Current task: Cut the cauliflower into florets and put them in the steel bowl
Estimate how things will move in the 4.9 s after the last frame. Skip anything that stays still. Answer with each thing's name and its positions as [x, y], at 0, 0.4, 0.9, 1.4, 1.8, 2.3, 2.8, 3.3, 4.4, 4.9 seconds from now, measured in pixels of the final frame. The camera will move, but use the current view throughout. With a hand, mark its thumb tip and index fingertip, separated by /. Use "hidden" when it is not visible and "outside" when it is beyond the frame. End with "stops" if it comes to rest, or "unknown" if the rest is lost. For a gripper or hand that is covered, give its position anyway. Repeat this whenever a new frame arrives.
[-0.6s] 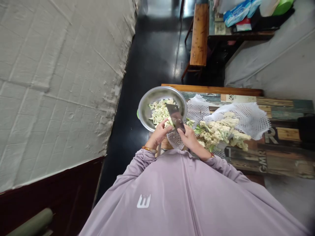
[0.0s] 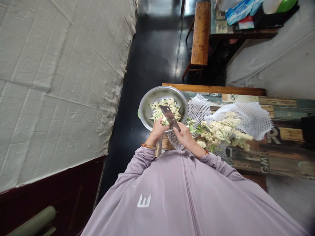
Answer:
steel cleaver: [170, 117] [180, 107] [182, 115] [187, 119] [186, 120] [186, 118] [184, 118] [180, 117] hidden [249, 131]
steel bowl: [163, 109] [163, 109] [163, 109] [163, 109] [163, 109] [163, 109] [163, 109] [163, 109] [165, 108] [172, 112]
cauliflower sprig: [164, 123] [161, 123] [166, 123] [173, 124] [174, 124] [174, 123] [176, 124] [173, 126] hidden hidden
right hand: [173, 128]/[170, 127] [181, 117]/[180, 119] [180, 128]/[177, 127] [185, 131]/[181, 131] [185, 132]/[181, 132] [186, 131]/[181, 127] stops

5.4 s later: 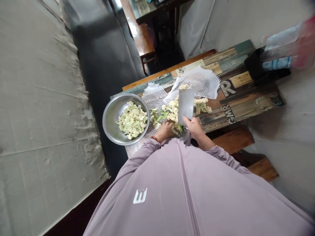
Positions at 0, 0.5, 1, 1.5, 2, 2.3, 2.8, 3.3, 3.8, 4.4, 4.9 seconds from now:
steel cleaver: [186, 108] [184, 104] [149, 129] [148, 130] [167, 131] [173, 118] [157, 111] [144, 112] [131, 113] [115, 132] [114, 131]
cauliflower sprig: [163, 126] [158, 125] [144, 129] [147, 132] [157, 129] [154, 127] [138, 127] [122, 133] [105, 138] [95, 138] [99, 136]
right hand: [183, 117]/[182, 119] [180, 115]/[179, 116] [162, 132]/[154, 127] [163, 134]/[155, 128] [173, 132]/[171, 132] [174, 126]/[175, 130] [157, 124]/[156, 126] unknown

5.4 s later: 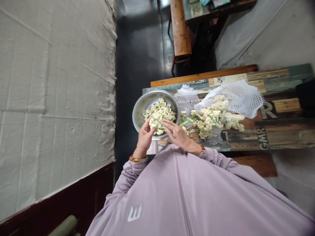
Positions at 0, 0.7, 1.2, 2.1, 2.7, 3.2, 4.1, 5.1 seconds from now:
steel cleaver: [159, 122] [157, 122] [157, 115] [158, 116] [161, 117] [164, 116] [159, 121] [158, 118]
left hand: [157, 127]/[154, 117] [155, 127]/[154, 119] [152, 129]/[153, 121] [152, 123]/[151, 116] [150, 122]/[155, 120] [154, 125]/[156, 121] [157, 128]/[157, 121] [158, 127]/[159, 122]
right hand: [166, 129]/[159, 122] [161, 127]/[157, 125] [162, 125]/[159, 123] [163, 128]/[165, 131] [165, 129]/[168, 132] [167, 129]/[170, 132] [166, 132]/[163, 131] [165, 128]/[160, 123]

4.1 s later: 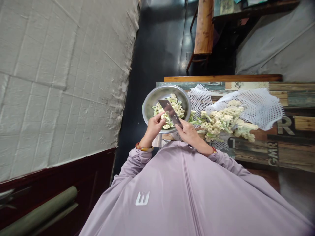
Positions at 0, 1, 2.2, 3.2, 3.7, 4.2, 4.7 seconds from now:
steel cleaver: [171, 113] [169, 110] [167, 110] [203, 102] [239, 108] [278, 122] [271, 122]
left hand: [167, 119]/[167, 113] [168, 119]/[169, 115] [171, 120]/[170, 114] [155, 112]/[154, 108] [182, 110]/[182, 109] [222, 124]/[220, 119] [213, 124]/[213, 119]
right hand: [176, 125]/[172, 123] [174, 121]/[170, 116] [173, 120]/[169, 117] [196, 111]/[196, 113] [229, 115]/[225, 114] [262, 128]/[252, 127] [260, 127]/[250, 126]

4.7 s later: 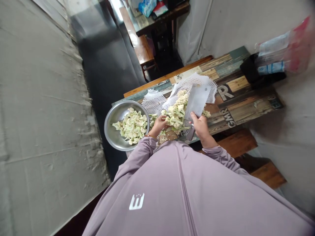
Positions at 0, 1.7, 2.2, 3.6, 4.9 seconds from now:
steel cleaver: [197, 104] [151, 136] [164, 137] [155, 122] [141, 128]
cauliflower sprig: [170, 119] hidden [160, 138] [144, 134] [133, 136]
right hand: [191, 112]/[189, 113] [163, 139]/[158, 134] [171, 140]/[168, 139] [158, 135]/[162, 138] [145, 141]/[151, 144]

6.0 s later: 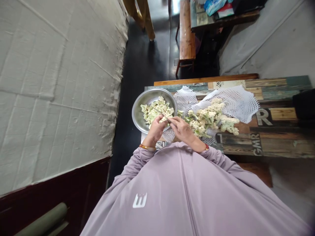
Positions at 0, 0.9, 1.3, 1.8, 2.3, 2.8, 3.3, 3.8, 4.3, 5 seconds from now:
steel cleaver: [166, 117] [167, 99] [175, 102] [187, 106] [195, 107] [189, 105] [183, 108] [173, 110] [163, 112] [180, 102]
cauliflower sprig: [164, 119] [160, 118] [168, 115] [175, 112] [183, 112] [180, 114] [175, 117] [171, 120] [163, 120] hidden
left hand: [169, 121]/[165, 118] [158, 119]/[158, 114] [165, 115]/[165, 111] [176, 111]/[174, 107] [184, 112]/[182, 109] [180, 113]/[178, 116] [174, 114]/[175, 111] [173, 118]/[176, 115] [165, 125]/[165, 117] [147, 116]/[146, 115]
right hand: [171, 125]/[166, 119] [169, 109]/[170, 113] unknown

